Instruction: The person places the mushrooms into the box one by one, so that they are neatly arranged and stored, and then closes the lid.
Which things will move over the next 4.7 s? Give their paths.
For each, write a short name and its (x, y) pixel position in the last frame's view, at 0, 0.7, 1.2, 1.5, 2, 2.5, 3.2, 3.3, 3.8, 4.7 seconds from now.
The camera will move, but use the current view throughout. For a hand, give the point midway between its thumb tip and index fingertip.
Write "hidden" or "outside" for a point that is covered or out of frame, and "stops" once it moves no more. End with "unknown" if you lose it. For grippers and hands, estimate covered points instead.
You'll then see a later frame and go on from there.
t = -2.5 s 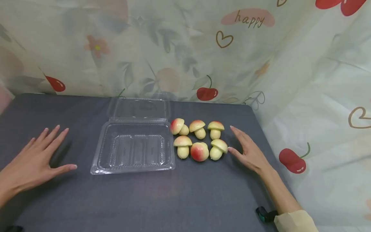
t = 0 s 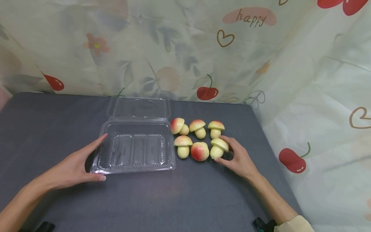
cream toy mushroom with red-tipped cap: (219, 148) (217, 141) (207, 138) (200, 137) (186, 137) (172, 135) (157, 133) (155, 132) (142, 134) (128, 137)
right hand: (216, 147) (214, 142) (206, 138) (199, 138) (186, 138) (172, 134) (157, 133) (154, 133) (143, 133) (128, 137)

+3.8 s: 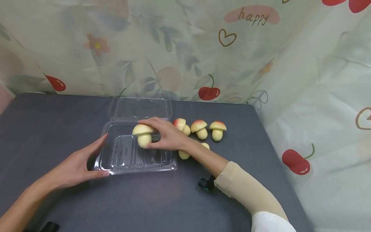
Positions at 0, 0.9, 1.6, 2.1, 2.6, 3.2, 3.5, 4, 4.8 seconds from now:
cream toy mushroom with red-tipped cap: (143, 135) (129, 138) (124, 140) stops
right hand: (144, 134) (129, 137) (126, 138) (125, 138) (127, 134) (136, 127) (144, 123) (155, 122) (179, 120)

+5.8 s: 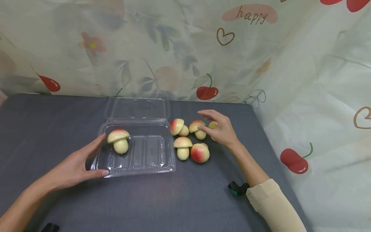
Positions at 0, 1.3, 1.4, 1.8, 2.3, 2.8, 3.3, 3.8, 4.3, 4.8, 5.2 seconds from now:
cream toy mushroom with red-tipped cap: (214, 128) (214, 128) (214, 128) (216, 129) (215, 129) (216, 128) (217, 127) (216, 126) (213, 125) (207, 124) (201, 124)
right hand: (198, 121) (214, 126) (214, 127) (214, 128) (212, 128) (213, 128) (215, 126) (213, 124) (210, 124) (206, 124) (200, 123)

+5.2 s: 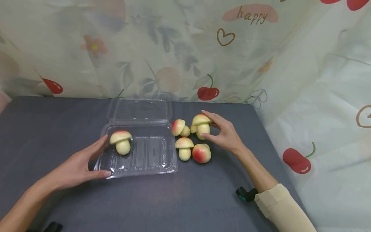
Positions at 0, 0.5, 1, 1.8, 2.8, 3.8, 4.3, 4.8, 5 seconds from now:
cream toy mushroom with red-tipped cap: (202, 124) (194, 124) (184, 125) (170, 127) (153, 132) (144, 135) (142, 137) (140, 139) (139, 139)
right hand: (201, 124) (192, 123) (183, 125) (170, 128) (153, 132) (144, 136) (142, 136) (140, 139) (140, 139)

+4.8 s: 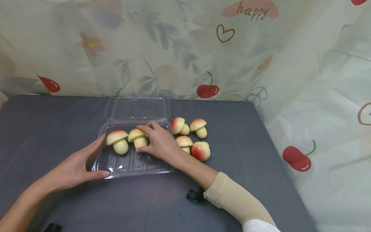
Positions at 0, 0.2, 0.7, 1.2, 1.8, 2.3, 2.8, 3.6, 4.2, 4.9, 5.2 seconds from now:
right hand: (139, 138) (139, 138) (140, 136) (141, 133) (150, 129) (162, 127) (174, 125) (189, 124) (197, 126) (198, 128) (198, 129)

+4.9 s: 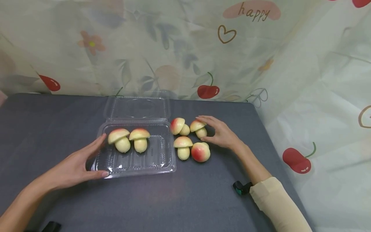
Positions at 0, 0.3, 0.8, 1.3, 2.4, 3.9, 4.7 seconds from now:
cream toy mushroom with red-tipped cap: (199, 128) (199, 128) (200, 127) (200, 126) (200, 123) (183, 128) (169, 130)
right hand: (198, 129) (198, 130) (199, 128) (200, 126) (201, 124) (183, 129) (169, 130)

